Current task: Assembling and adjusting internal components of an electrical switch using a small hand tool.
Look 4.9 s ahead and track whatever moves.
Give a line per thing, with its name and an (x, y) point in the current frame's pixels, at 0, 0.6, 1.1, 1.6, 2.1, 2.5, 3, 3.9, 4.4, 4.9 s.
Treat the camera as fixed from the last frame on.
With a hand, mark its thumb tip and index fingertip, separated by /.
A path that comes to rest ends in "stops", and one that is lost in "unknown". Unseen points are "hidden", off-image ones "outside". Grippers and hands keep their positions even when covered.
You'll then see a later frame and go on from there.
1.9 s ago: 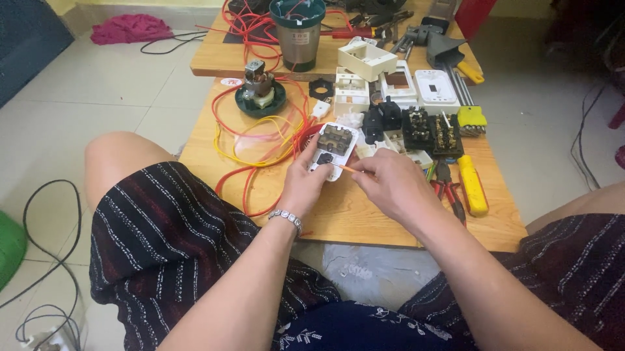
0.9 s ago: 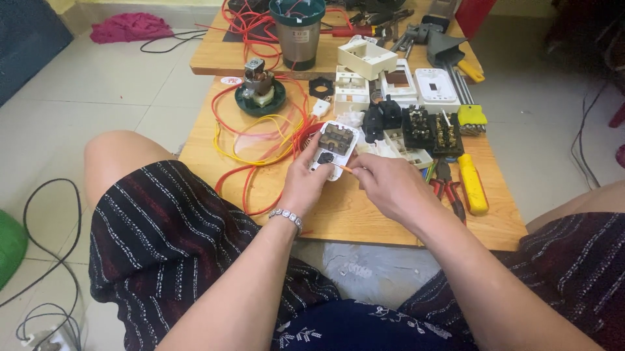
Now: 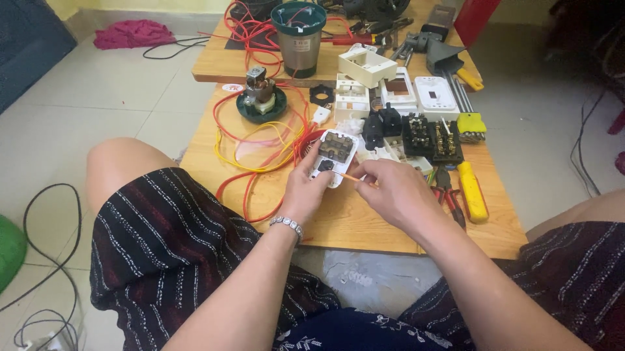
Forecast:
white electrical switch plate: (334, 156) (334, 156) (334, 157) (336, 158) (335, 157) (333, 157) (340, 155) (357, 160) stops
small orange screwdriver: (355, 179) (353, 179) (350, 178) (348, 178) (351, 178) (353, 177) (378, 194) stops
left hand: (332, 177)/(322, 139) (333, 176)/(322, 139) (334, 177)/(324, 139) (334, 178)/(324, 141) (333, 176)/(322, 140) (332, 178)/(320, 141) (332, 179)/(330, 133) (341, 189)/(362, 148) (341, 189)/(360, 149) (339, 189)/(357, 149)

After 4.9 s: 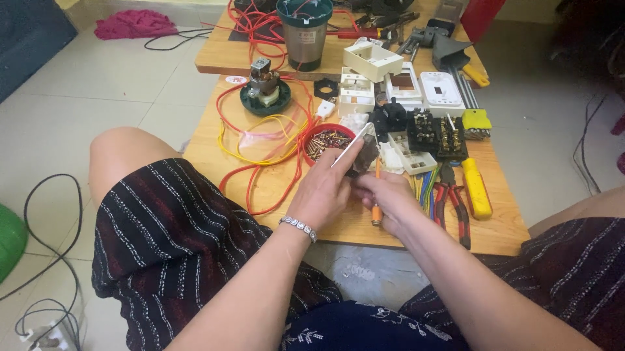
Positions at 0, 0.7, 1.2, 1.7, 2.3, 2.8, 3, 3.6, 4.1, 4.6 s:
white electrical switch plate: (359, 152) (281, 130) (256, 138) (286, 138) (314, 141) (325, 147) stops
small orange screwdriver: (377, 190) (362, 175) (375, 165) (373, 169) (381, 151) (374, 141) (364, 145) (371, 143) (367, 144) (369, 150)
left hand: (341, 182)/(360, 142) (288, 156)/(263, 118) (266, 157)/(235, 131) (293, 154)/(268, 124) (319, 156)/(297, 127) (347, 163)/(297, 132) (345, 162)/(322, 136) (348, 164)/(332, 148) (344, 163)/(333, 147) (343, 162)/(333, 147)
right hand: (358, 181)/(360, 179) (357, 188)/(352, 185) (366, 181)/(360, 176) (367, 183)/(365, 182) (371, 162)/(370, 167) (356, 151)/(357, 148) (348, 155)/(348, 154) (355, 149)/(353, 146) (353, 154)/(352, 154) (350, 155)/(349, 150)

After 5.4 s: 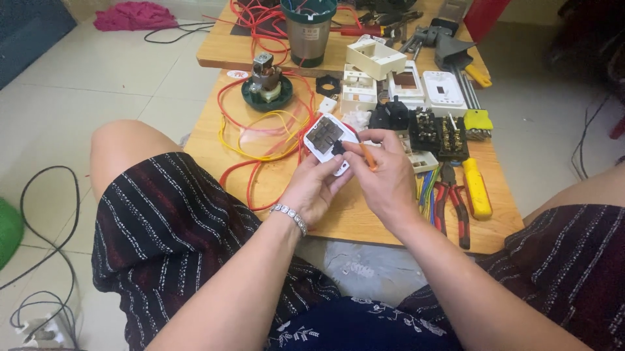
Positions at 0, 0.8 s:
left hand: (342, 156)/(335, 146) (340, 157)/(300, 128)

